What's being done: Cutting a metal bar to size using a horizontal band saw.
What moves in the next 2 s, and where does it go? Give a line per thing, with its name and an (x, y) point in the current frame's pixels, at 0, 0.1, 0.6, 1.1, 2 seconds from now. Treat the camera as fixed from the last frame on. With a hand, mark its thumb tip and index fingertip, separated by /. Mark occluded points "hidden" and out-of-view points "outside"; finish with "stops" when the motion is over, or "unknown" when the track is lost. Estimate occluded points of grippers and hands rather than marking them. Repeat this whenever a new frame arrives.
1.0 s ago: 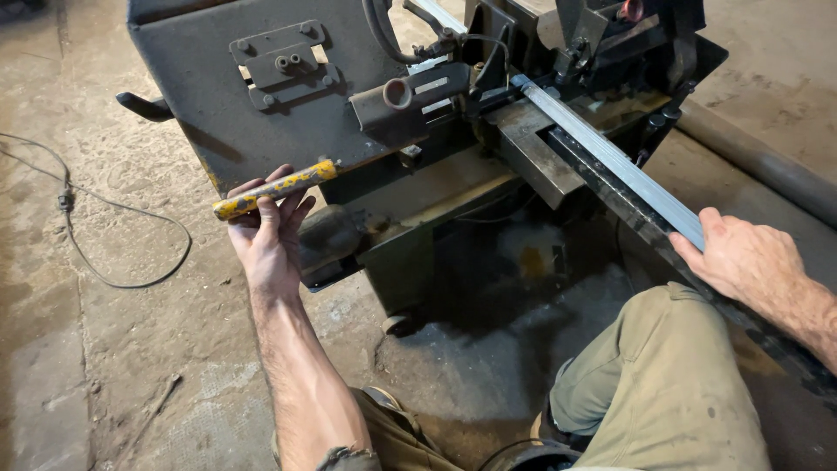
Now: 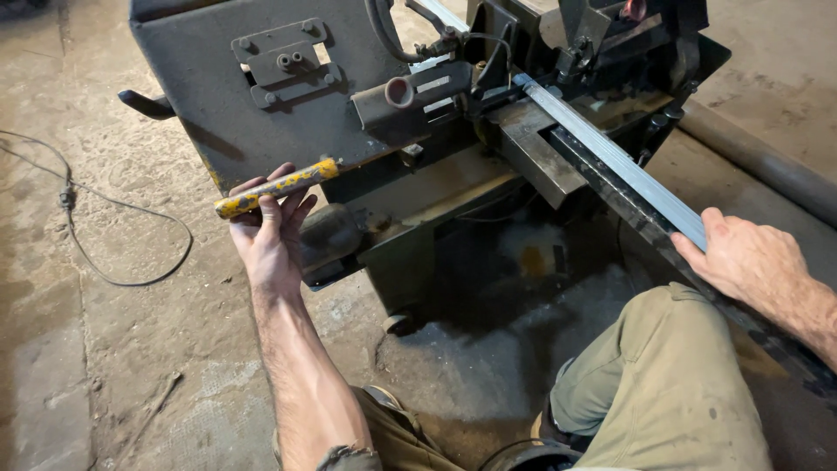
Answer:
long silver metal bar: (613, 160) (612, 158) (612, 159) (611, 158) (599, 147)
right hand: (677, 241)/(721, 237) (677, 241)/(721, 237) (677, 241)/(719, 235) (677, 241)/(719, 233) (662, 228)/(704, 217)

